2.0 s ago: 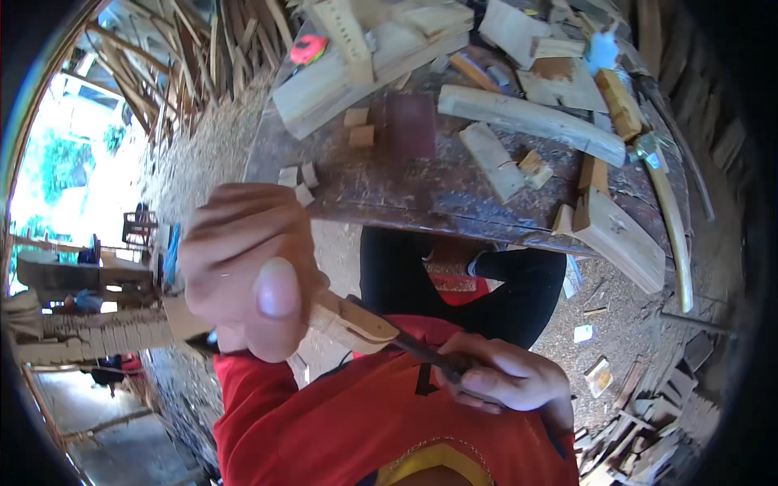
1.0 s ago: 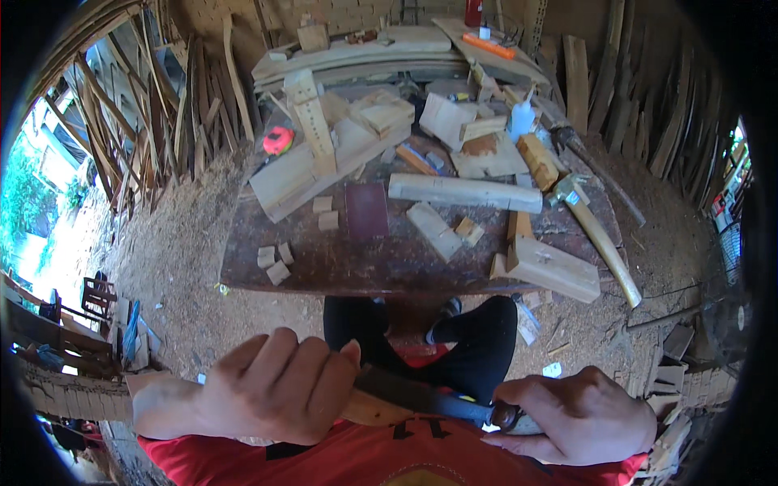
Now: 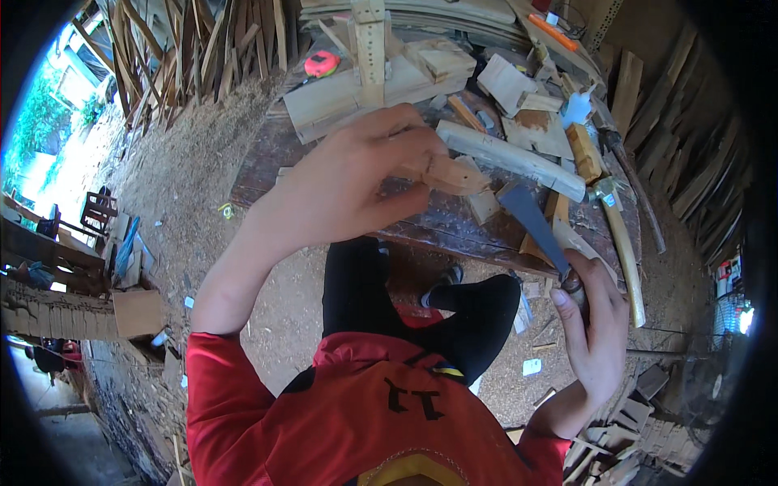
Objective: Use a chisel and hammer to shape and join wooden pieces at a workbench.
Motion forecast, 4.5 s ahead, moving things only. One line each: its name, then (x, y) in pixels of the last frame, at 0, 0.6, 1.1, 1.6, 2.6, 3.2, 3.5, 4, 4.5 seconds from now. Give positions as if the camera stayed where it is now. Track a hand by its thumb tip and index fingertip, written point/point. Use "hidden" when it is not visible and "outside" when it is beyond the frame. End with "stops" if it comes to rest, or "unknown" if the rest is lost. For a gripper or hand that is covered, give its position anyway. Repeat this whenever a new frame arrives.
wooden-handled chisel: (559, 261) (545, 270) (542, 270) (542, 278) (539, 285) (510, 295) (489, 283) (431, 294) (430, 305)
small notched wooden piece: (447, 174) (443, 186) (445, 190) (438, 200) (439, 213) (434, 232) (411, 180) (402, 215) (399, 226)
left hand: (405, 194)/(426, 157) (404, 199)/(436, 170) (413, 206)/(438, 174) (417, 218)/(429, 185) (402, 223)/(433, 196) (398, 240)/(425, 211) (399, 99)/(413, 145) (410, 110)/(408, 164) (415, 122)/(403, 181)
right hand: (554, 292)/(568, 256) (544, 300)/(551, 267) (543, 300)/(548, 268) (546, 308)/(548, 276) (542, 311)/(543, 284) (514, 316)/(511, 295) (484, 305)/(483, 285) (436, 314)/(426, 324) (438, 320)/(422, 335)

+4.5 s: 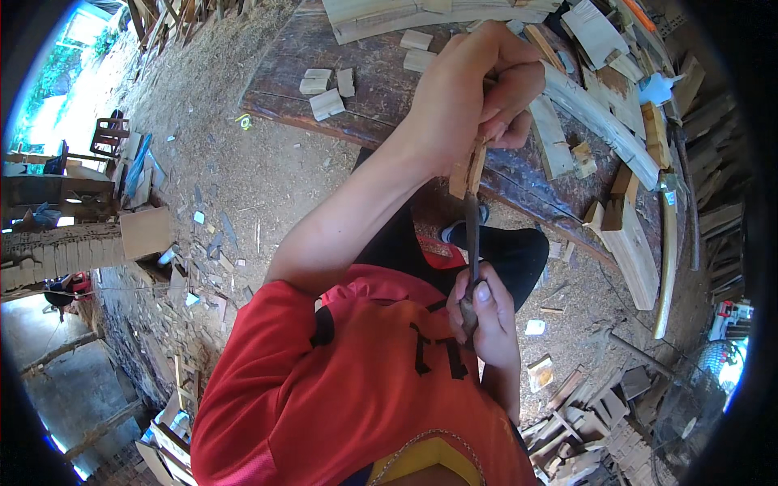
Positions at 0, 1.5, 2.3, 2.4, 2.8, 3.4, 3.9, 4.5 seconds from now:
wooden-handled chisel: (473, 261) (469, 264) (506, 259) (508, 253) (582, 228) (574, 216) (554, 212) (532, 261)
small notched wooden piece: (468, 164) (474, 185) (463, 148) (461, 147) (484, 185) (451, 138) (446, 133) (446, 126)
thin wood sliver: hidden hidden (505, 153) (505, 151) (518, 201) (521, 204) (544, 216) (582, 237)
left hand: (513, 34)/(483, 105) (550, 116)/(557, 123) (459, 32)/(438, 93) (455, 28)/(436, 91) (513, 66)/(474, 126) (467, 24)/(473, 72) (465, 40)/(468, 59) (504, 242)/(559, 229)
right hand: (480, 282)/(456, 294) (466, 282)/(447, 288) (497, 279)/(479, 270) (498, 270)/(492, 252) (513, 223)/(540, 208) (523, 220)/(536, 205) (525, 248)/(551, 206) (611, 259)/(572, 194)

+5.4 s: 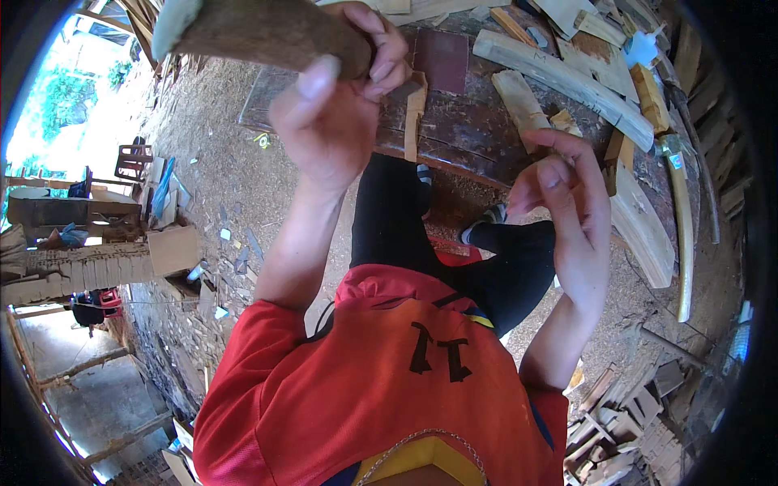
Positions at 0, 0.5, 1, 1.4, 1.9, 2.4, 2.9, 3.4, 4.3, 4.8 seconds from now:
wooden-handled chisel: (310, 43) (409, 14) (373, 17) (329, 21) (314, 28) (285, 50) (189, 118) (198, 142) (216, 166) (265, 124)
thin wood sliver: (532, 140) (537, 130) (510, 149) hidden hidden hidden hidden hidden hidden hidden
blue pen: hidden hidden hidden (527, 29) (527, 29) (527, 29) (551, 54) hidden hidden hidden
left hand: (283, 52)/(381, 19) outside/(437, 14) outside (244, 15)/outside (205, 35)/outside (183, 71)/(288, 40) (148, 149)/(228, 121) (210, 144)/(228, 134) (231, 170)/(245, 166) (285, 139)/(293, 120)
right hand: (543, 167)/(529, 135) (536, 149)/(531, 118) (516, 178)/(514, 152) (491, 192)/(489, 165) (506, 194)/(503, 173) (566, 36)/(565, 29) (534, 29)/(539, 28) (561, 42)/(560, 34) (584, 55)/(586, 57) (579, 54)/(590, 63)

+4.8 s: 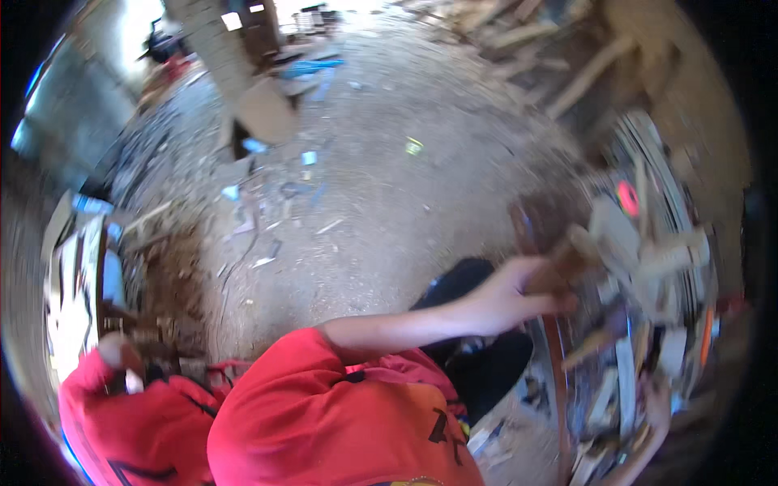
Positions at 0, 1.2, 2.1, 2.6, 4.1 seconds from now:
wooden-handled chisel: (559, 270) (653, 402) (311, 244) (244, 234) (228, 256)
left hand: (566, 307)/(567, 289) (712, 404)/(709, 382) (363, 219)/(366, 181) (265, 215)/(269, 205) (253, 232)/(253, 206)
right hand: (644, 378)/(642, 386) (653, 255)/(661, 254) (350, 228)/(382, 216) (271, 222)/(290, 209) (276, 257)/(283, 239)

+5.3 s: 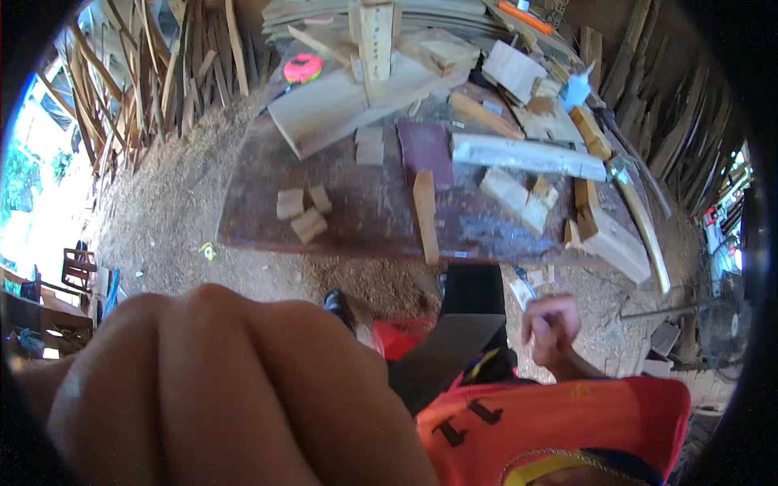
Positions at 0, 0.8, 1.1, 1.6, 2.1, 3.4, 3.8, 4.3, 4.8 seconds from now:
wooden-handled chisel: (432, 362) (526, 239) (293, 167) (355, 83) (435, 134) (485, 153) (493, 124) (511, 145) (505, 160)
left hand: outside/(136, 332) outside/(484, 267) (273, 164)/(313, 147) (271, 111)/(392, 58) (236, 176)/(449, 127) (604, 162)/(565, 70) (578, 173)/(539, 49) (577, 203)/(552, 85) (559, 217)/(545, 108)
right hand: (532, 317)/(530, 311) (651, 308)/(654, 288) (572, 251)/(577, 240) (569, 256)/(568, 241) (642, 236)/(640, 224) (544, 165)/(542, 130) (540, 165)/(540, 137) (539, 166)/(542, 137) (544, 160)/(545, 123)

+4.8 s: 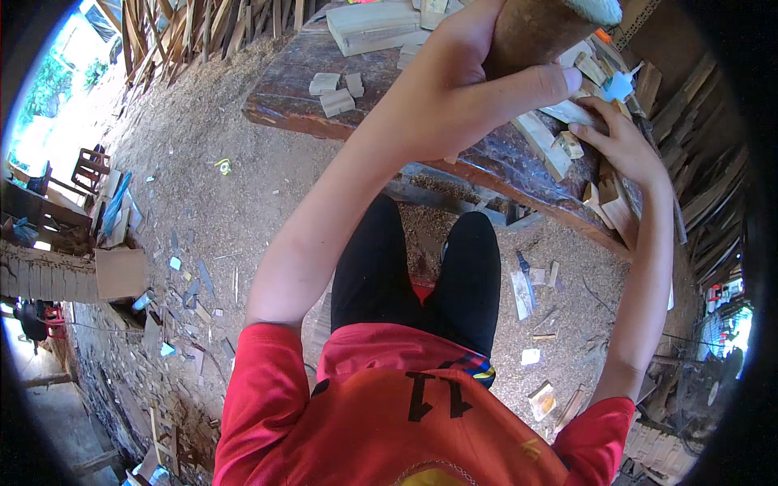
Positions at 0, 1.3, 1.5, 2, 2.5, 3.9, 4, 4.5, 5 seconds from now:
wooden-handled chisel: (532, 36) (507, 79) (493, 81) hidden hidden hidden hidden hidden hidden
small notched wooden piece: (451, 159) (455, 99) (457, 99) (456, 98) (455, 106) (444, 95) (450, 103) stops
left hand: (581, 86)/(571, 14) (659, 17)/outside (635, 16)/outside (597, 7)/outside (591, 3)/outside outside outside outside/(557, 3) outside
right hand: (576, 123)/(583, 96) (452, 118)/(469, 92) (453, 120)/(466, 94) (454, 120)/(470, 99) (456, 120)/(475, 99) (455, 119)/(468, 94) stops

